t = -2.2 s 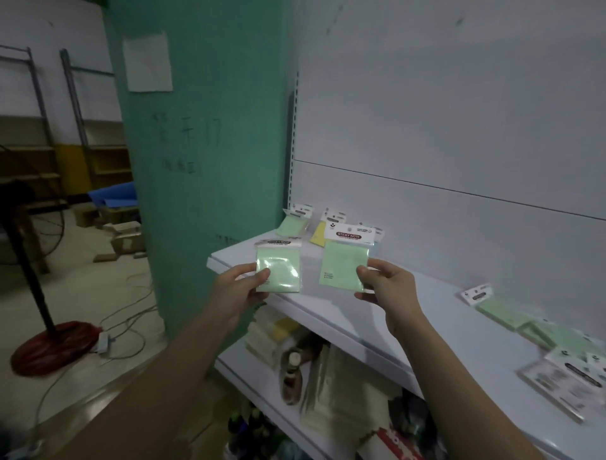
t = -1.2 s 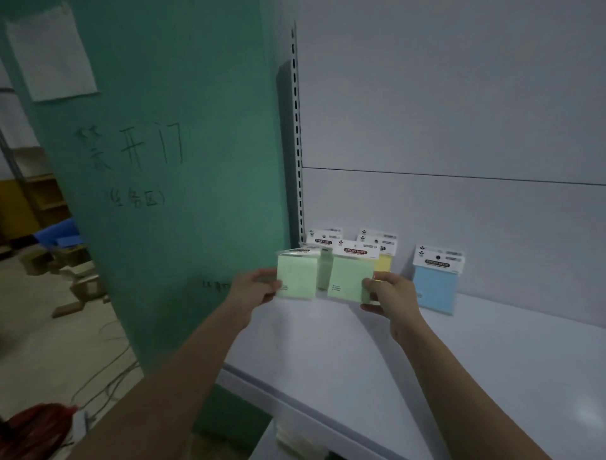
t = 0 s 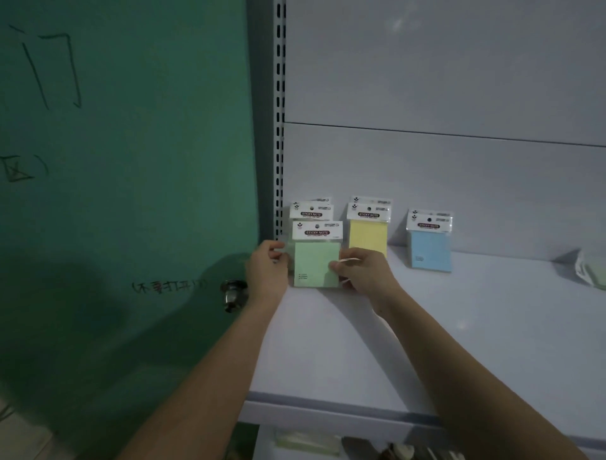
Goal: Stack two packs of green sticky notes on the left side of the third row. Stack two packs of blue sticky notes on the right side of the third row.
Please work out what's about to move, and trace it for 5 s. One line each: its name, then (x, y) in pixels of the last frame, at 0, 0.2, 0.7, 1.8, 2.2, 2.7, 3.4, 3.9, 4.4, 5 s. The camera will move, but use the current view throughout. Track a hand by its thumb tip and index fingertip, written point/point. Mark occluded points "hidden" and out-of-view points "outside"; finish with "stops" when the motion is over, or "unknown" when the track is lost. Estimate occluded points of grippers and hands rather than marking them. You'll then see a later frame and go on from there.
blue sticky note pack: (430, 244) (430, 244) (430, 244) (430, 244) (430, 244) (430, 244) (436, 255) (433, 228) (432, 231) (429, 233)
blue sticky note pack: hidden hidden hidden hidden hidden hidden (442, 238) (434, 218) (432, 219) (453, 227)
left hand: (281, 252)/(280, 245) (272, 246)/(278, 244) (268, 247)/(273, 240) outside outside (555, 276)/(526, 257) (457, 259)/(418, 244) (451, 240)/(408, 216) (449, 244)/(405, 214) (518, 237)/(489, 209)
right hand: (331, 264)/(334, 260) (322, 265)/(325, 264) (352, 255)/(349, 257) outside outside outside (572, 285)/(550, 273) (503, 284)/(493, 280) (508, 284)/(497, 279) (581, 270)/(562, 257)

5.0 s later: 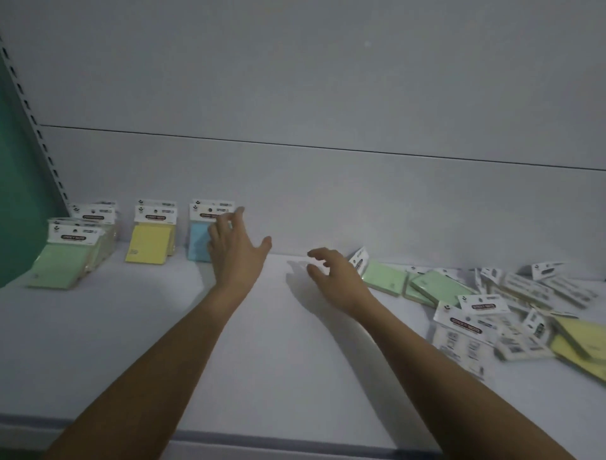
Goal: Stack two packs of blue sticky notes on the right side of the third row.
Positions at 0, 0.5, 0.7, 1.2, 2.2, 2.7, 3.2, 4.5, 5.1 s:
green sticky note pack: (381, 275) (385, 276) (391, 275) (385, 272) (143, 373) outside (7, 279) hidden hidden
green sticky note pack: (443, 288) (436, 282) (441, 284) (431, 289) (259, 307) (91, 293) (111, 249) (38, 268) (43, 269)
left hand: (267, 236)/(239, 209) (389, 278)/(350, 271) (389, 280)/(361, 267) (374, 281)/(373, 270) (121, 397)/(124, 372) outside outside outside/(8, 258) (18, 320)/(60, 299)
right hand: (310, 267)/(308, 255) (433, 287)/(451, 288) (438, 290)/(461, 281) (438, 299)/(450, 268) (287, 335)/(284, 326) (123, 323)/(122, 309) (123, 270)/(130, 259) (40, 280)/(64, 269) (76, 342)/(122, 321)

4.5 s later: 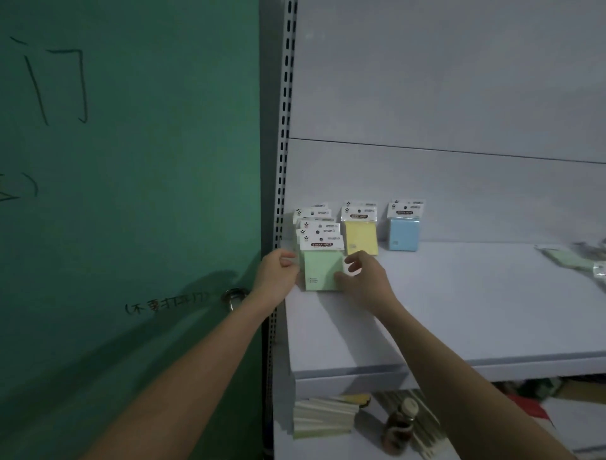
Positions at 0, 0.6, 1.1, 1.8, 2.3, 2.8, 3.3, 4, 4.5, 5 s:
blue sticky note pack: outside outside outside outside outside outside outside (576, 343) (477, 278) (392, 250)
blue sticky note pack: outside outside outside outside outside outside outside outside (552, 256) (429, 242)
left hand: (295, 268)/(297, 256) (445, 289)/(416, 279) outside outside outside outside outside outside/(591, 358) (512, 305)/(483, 287) (408, 268)/(396, 256)
right hand: (338, 271)/(347, 262) (492, 300)/(478, 288) outside outside outside outside outside outside (565, 268)/(554, 255) (439, 252)/(440, 246)

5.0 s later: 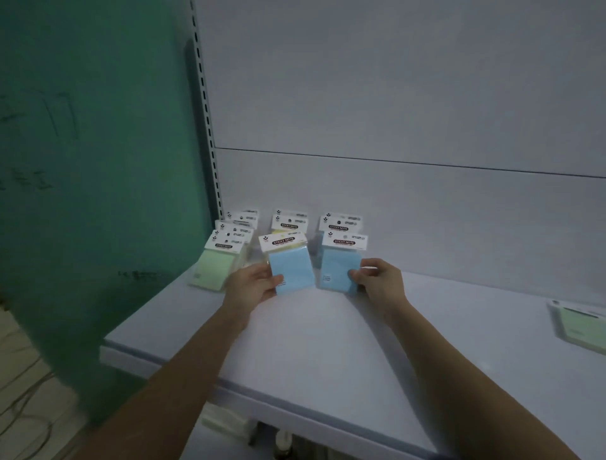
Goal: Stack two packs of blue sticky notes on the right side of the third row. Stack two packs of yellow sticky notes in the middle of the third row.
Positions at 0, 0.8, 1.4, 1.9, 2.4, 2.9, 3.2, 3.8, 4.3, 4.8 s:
blue sticky note pack: (289, 263) (310, 260) (333, 260) stops
left hand: (282, 283)/(279, 269) (296, 273)/(293, 259) (321, 269)/(313, 254) (323, 261)/(315, 243) (343, 260)/(338, 258) (545, 349)/(512, 326) outside outside outside outside
right hand: (351, 276)/(355, 270) (349, 252)/(354, 252) (376, 254)/(368, 256) (379, 255)/(371, 255) (382, 260)/(376, 262) outside/(598, 360) outside outside outside outside

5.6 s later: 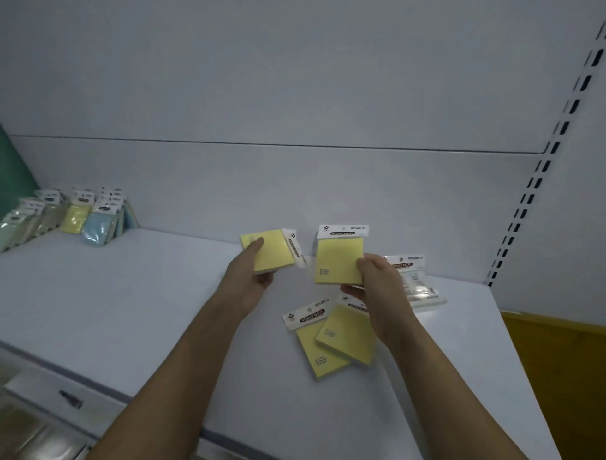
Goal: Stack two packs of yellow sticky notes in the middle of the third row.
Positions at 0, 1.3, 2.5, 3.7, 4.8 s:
yellow sticky note pack: (340, 255) (14, 264) (91, 198) (64, 220) (69, 221)
yellow sticky note pack: (272, 250) outside (76, 219) hidden hidden
left hand: (262, 242)/(267, 244) outside (60, 226)/(62, 224) (9, 215)/(23, 207) (30, 292)/(67, 279)
right hand: (360, 263)/(347, 262) (21, 281)/(24, 270) (92, 206)/(94, 201) (65, 225)/(63, 223) (30, 284)/(68, 282)

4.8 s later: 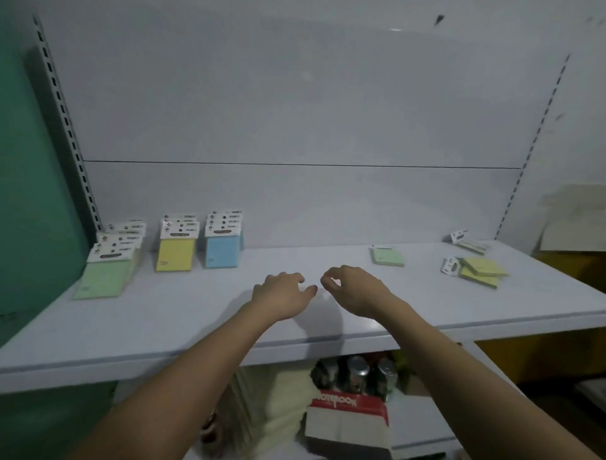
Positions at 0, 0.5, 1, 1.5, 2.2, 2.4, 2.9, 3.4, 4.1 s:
green sticky note pack: (386, 255) (386, 255) (386, 255) (396, 252) (410, 252) (411, 240) (390, 251) (299, 329) (159, 299)
yellow sticky note pack: (469, 243) (469, 243) (469, 243) (470, 238) (483, 229) (476, 230) (449, 237) (376, 278) (232, 263)
left hand: (315, 284)/(303, 278) (389, 292)/(373, 286) (393, 258)/(375, 252) (419, 257)/(395, 251) (429, 246)/(414, 241) (436, 246)/(423, 239) (416, 259)/(409, 254) (330, 356)/(310, 342) (157, 317)/(147, 303)
right hand: (324, 275)/(322, 276) (414, 280)/(405, 280) (458, 246)/(454, 246) (472, 244)/(472, 238) (488, 226)/(484, 233) (483, 231)/(480, 233) (459, 241)/(450, 241) (392, 284)/(383, 270) (245, 268)/(246, 260)

